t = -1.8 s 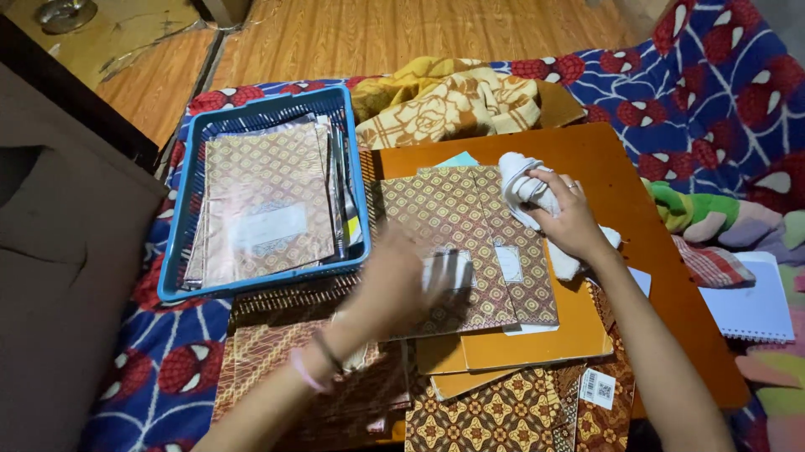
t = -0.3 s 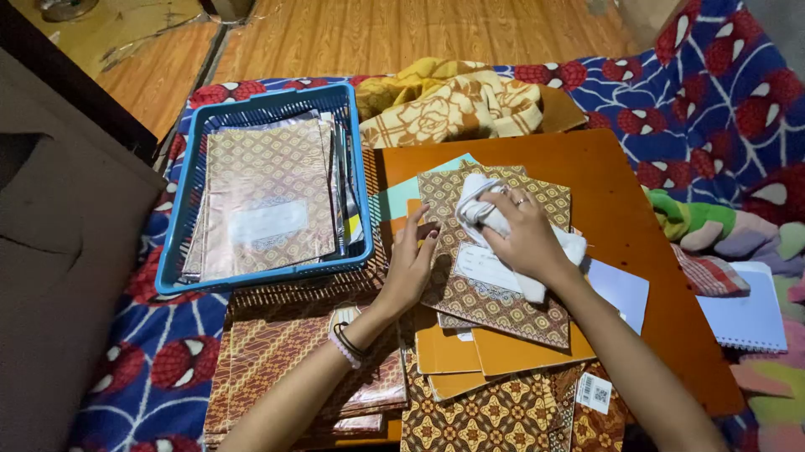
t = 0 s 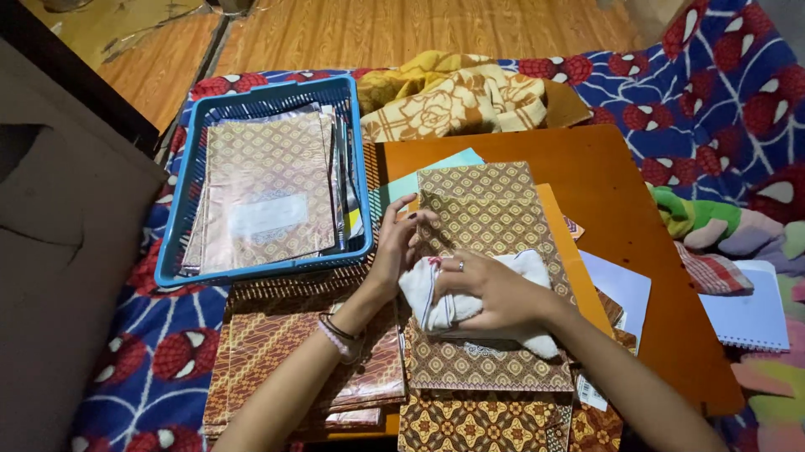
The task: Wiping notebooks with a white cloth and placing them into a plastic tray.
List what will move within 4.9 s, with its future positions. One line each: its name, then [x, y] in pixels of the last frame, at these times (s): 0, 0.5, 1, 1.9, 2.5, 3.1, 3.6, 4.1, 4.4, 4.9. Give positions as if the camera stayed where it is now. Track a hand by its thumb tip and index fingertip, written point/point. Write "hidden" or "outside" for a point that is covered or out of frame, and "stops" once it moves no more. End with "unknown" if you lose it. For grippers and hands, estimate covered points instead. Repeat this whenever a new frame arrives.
white cloth: [463, 299] [458, 264] [471, 333] [503, 366] [469, 277] [499, 240] [491, 248] [466, 282] [532, 216] [522, 228]
brown batik-patterned notebook: [484, 295] [483, 302] [493, 321] [485, 319] [485, 287] [476, 264] [471, 254] [471, 249] [470, 246] [474, 251]
left hand: [418, 219]/[415, 192] [413, 211]/[433, 223] [443, 245]/[439, 229] [435, 231]/[438, 228] [427, 212]/[427, 220] [406, 209]/[413, 212] [400, 210]/[416, 206] [400, 220]/[422, 228] [398, 209]/[412, 208] [390, 208]/[418, 205]
right hand: [445, 339]/[435, 307] [461, 278]/[439, 255] [454, 363]/[436, 337] [475, 389]/[464, 359] [444, 309]/[440, 276] [468, 260]/[472, 232] [475, 268]/[463, 232] [445, 299]/[441, 270] [508, 225]/[518, 196] [495, 238]/[503, 206]

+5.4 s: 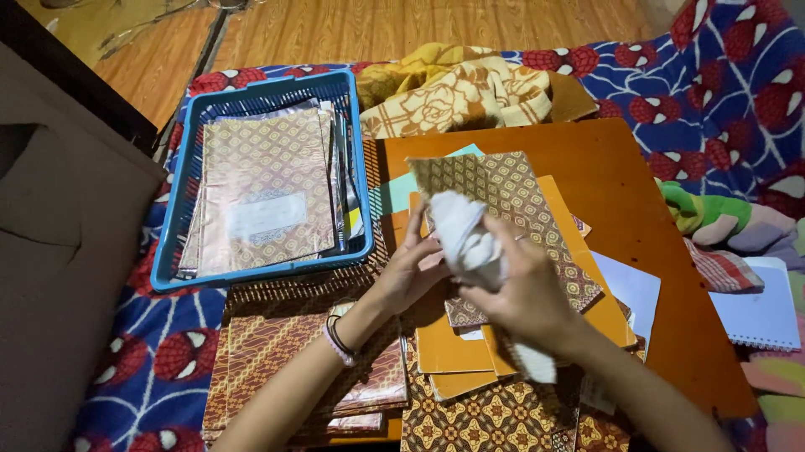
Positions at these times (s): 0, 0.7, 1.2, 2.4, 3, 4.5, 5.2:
white cloth: [481, 257] [558, 200] [517, 302] [515, 226] [536, 215] stops
brown batik-patterned notebook: [468, 239] [456, 224] [505, 287] [504, 275] stops
left hand: [446, 241]/[438, 197] [392, 203]/[434, 209] [448, 256]/[463, 256] [437, 229]/[444, 229] [457, 248]/[448, 228] [459, 266]/[447, 233] [459, 266]/[448, 232]
right hand: [466, 285]/[483, 218] [538, 238]/[541, 179] [543, 325]/[496, 291] [493, 235]/[492, 207] [514, 213]/[523, 187] stops

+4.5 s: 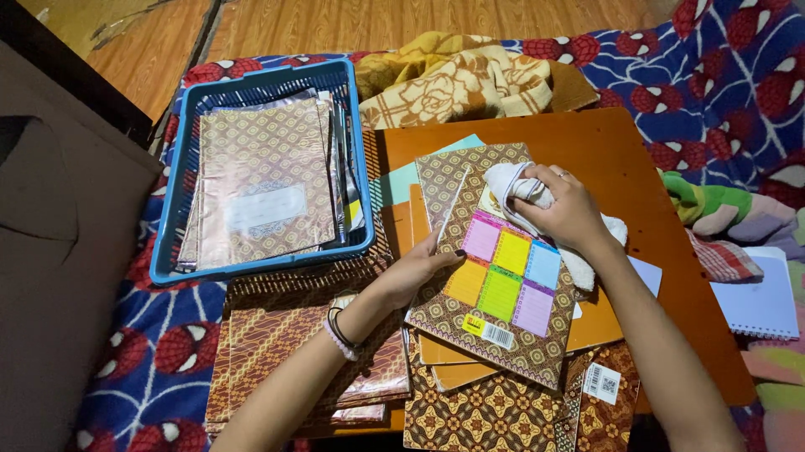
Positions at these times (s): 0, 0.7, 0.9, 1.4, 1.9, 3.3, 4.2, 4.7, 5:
white cloth: [536, 207] [537, 208] [537, 207] [536, 207] [494, 252] [500, 244] [503, 234] [530, 214] [530, 214]
left hand: [459, 260]/[447, 227] [459, 260]/[448, 226] [459, 260]/[446, 227] [461, 259]/[449, 227] [433, 216]/[456, 224] [467, 260]/[449, 222] stops
right hand: [516, 206]/[525, 180] [518, 207]/[526, 181] [518, 207]/[526, 181] [517, 211]/[524, 184] [479, 269]/[473, 239] [473, 256]/[480, 223] [481, 246]/[486, 217] [508, 218]/[518, 190] [507, 218]/[517, 191]

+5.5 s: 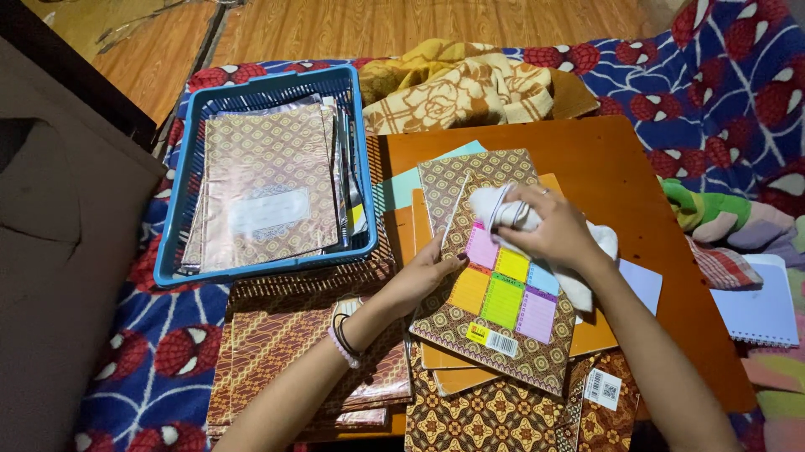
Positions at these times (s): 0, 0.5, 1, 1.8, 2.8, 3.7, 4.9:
white cloth: [526, 226] [515, 343] [561, 247] [557, 226] [577, 193] [575, 197] [493, 242]
brown batik-patterned notebook: [507, 279] [509, 274] [507, 279] [508, 277] [513, 277] [267, 185] [266, 185]
brown batik-patterned notebook: [450, 186] [450, 186] [450, 186] [450, 186] [450, 186] [450, 186] [490, 259]
left hand: [465, 256]/[448, 229] [454, 249]/[446, 234] [457, 258]/[465, 236] [456, 260]/[452, 233] [463, 275]/[449, 234] [355, 173]/[345, 156] [431, 229]/[424, 201]
right hand: [504, 236]/[508, 210] [537, 376]/[500, 356] [565, 265]/[540, 237] [551, 253]/[537, 215] [550, 194]/[568, 166] [550, 200]/[569, 169] [472, 266]/[465, 226]

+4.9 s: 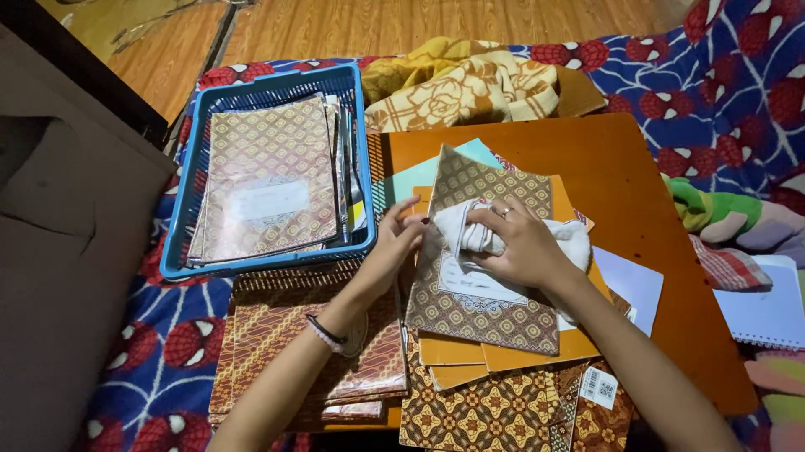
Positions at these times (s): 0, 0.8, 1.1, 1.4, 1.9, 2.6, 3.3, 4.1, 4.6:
white cloth: [493, 239] [487, 258] [471, 301] [518, 230] [510, 223] [495, 241] [538, 201] [488, 235] [554, 200]
brown batik-patterned notebook: [488, 255] [492, 271] [495, 269] [498, 268] [498, 266] [498, 269] [501, 267] [512, 266] [515, 267]
left hand: [429, 224]/[423, 196] [427, 239]/[437, 219] [427, 238]/[437, 219] [435, 240]/[443, 219] [430, 235]/[437, 209] [437, 236]/[440, 202] [437, 235]/[442, 206] [443, 239]/[443, 213] [446, 239]/[445, 209]
right hand: [472, 262]/[464, 222] [472, 278]/[462, 249] [466, 330]/[436, 305] [500, 242]/[486, 208] [506, 235]/[488, 200] [480, 243]/[475, 218] [515, 195]/[525, 171] [466, 235]/[465, 208] [531, 188]/[546, 171]

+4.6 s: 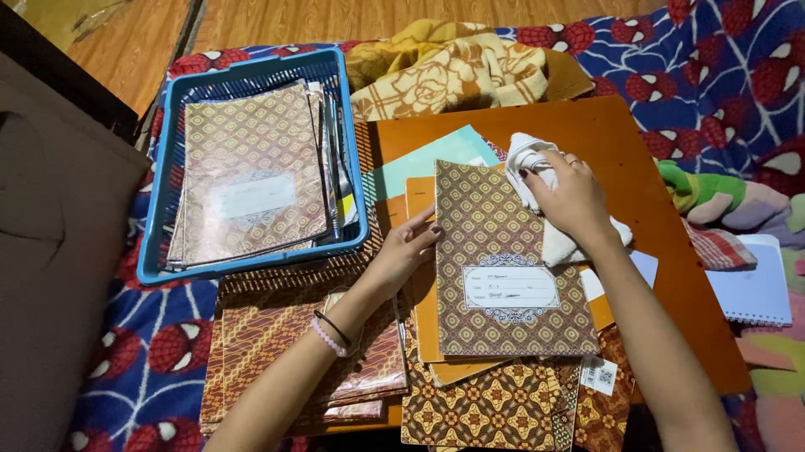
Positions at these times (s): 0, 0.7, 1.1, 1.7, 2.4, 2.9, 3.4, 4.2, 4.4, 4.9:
white cloth: [547, 188] [549, 187] [549, 187] [550, 187] [550, 187] [550, 187] [550, 187] [549, 188] [550, 189] [512, 212]
right hand: [524, 178]/[539, 159] [524, 177]/[539, 157] [523, 179]/[540, 158] [523, 178]/[541, 156] [524, 179]/[541, 157] [524, 179]/[542, 158] [524, 180]/[541, 158] [525, 180]/[540, 158] [525, 181]/[540, 158] [489, 212]/[492, 182]

